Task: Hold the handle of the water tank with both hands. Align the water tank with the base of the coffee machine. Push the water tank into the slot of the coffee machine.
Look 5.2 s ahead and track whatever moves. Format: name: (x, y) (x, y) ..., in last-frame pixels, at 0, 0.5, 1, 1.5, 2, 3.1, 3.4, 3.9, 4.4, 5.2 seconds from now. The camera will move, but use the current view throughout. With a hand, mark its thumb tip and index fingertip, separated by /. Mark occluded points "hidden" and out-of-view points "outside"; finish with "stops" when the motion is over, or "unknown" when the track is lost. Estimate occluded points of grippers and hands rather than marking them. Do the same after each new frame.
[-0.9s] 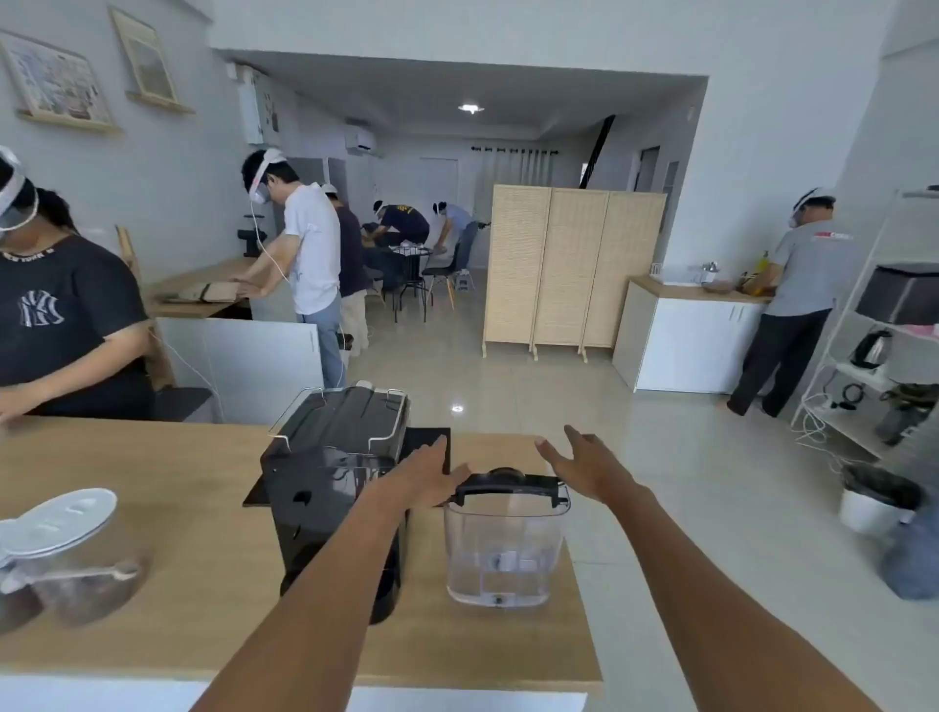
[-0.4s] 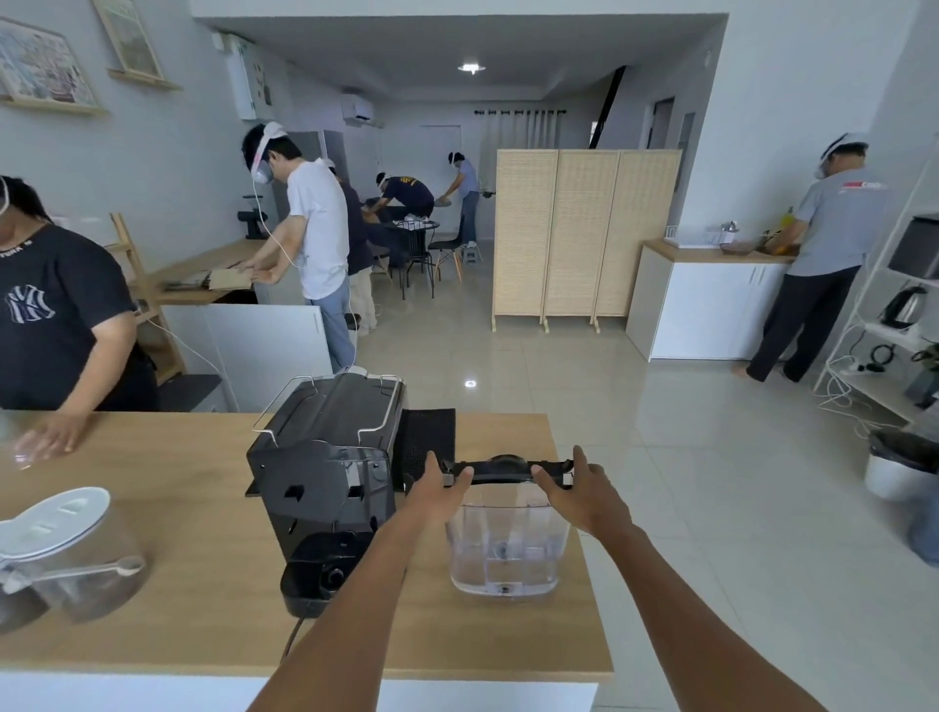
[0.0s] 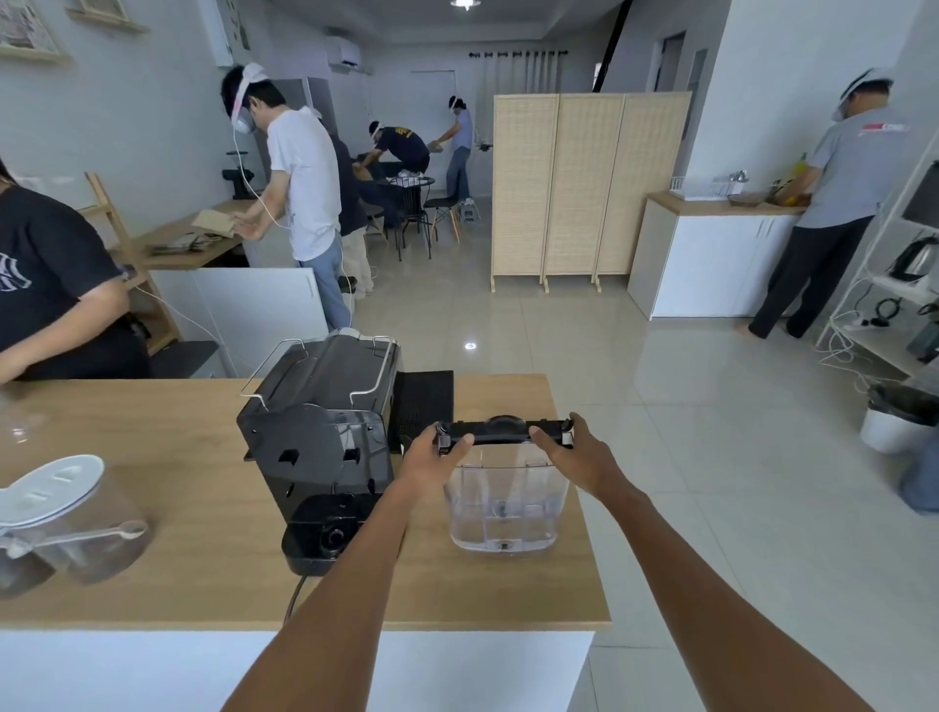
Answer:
clear water tank with black lid: (505, 486) (504, 484) (504, 482) (507, 488) (506, 486) (505, 487) (504, 487) (506, 485) (496, 491) (394, 495)
left hand: (473, 436)/(457, 442) (476, 437)/(439, 419) (471, 437)/(440, 424) (468, 447)/(442, 442) (446, 401)/(448, 425) (456, 444)/(446, 410) (468, 450)/(448, 414) (488, 478)/(452, 415) (483, 479)/(443, 415) (366, 484)/(323, 421)
right hand: (533, 427)/(572, 414) (536, 430)/(559, 403) (546, 425)/(564, 397) (561, 391)/(553, 397) (555, 398)/(560, 393) (549, 453)/(560, 411) (547, 457)/(560, 413) (534, 475)/(562, 413) (525, 473)/(554, 415) (432, 480)/(466, 410)

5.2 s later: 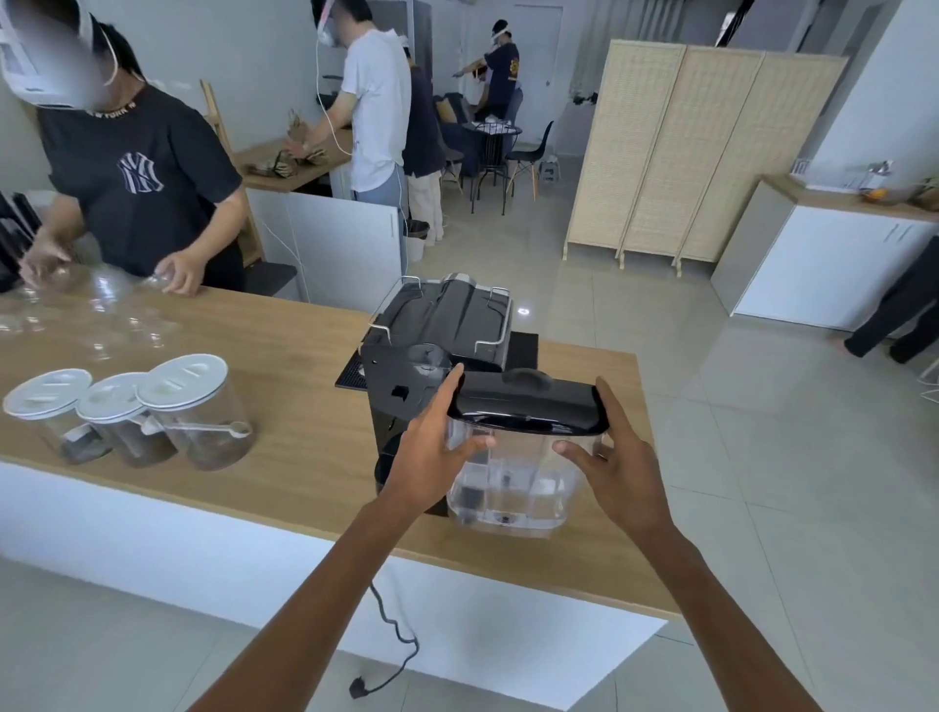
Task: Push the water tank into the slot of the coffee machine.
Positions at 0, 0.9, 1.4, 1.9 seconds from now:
clear water tank with black lid: (518, 451) (409, 405) (409, 409) (405, 420)
left hand: (492, 435)/(454, 364) (388, 373)/(361, 313) (391, 382)/(365, 324) (385, 394)/(360, 341)
right hand: (556, 444)/(598, 379) (452, 390)/(502, 333) (449, 395)/(497, 340) (445, 410)/(498, 361)

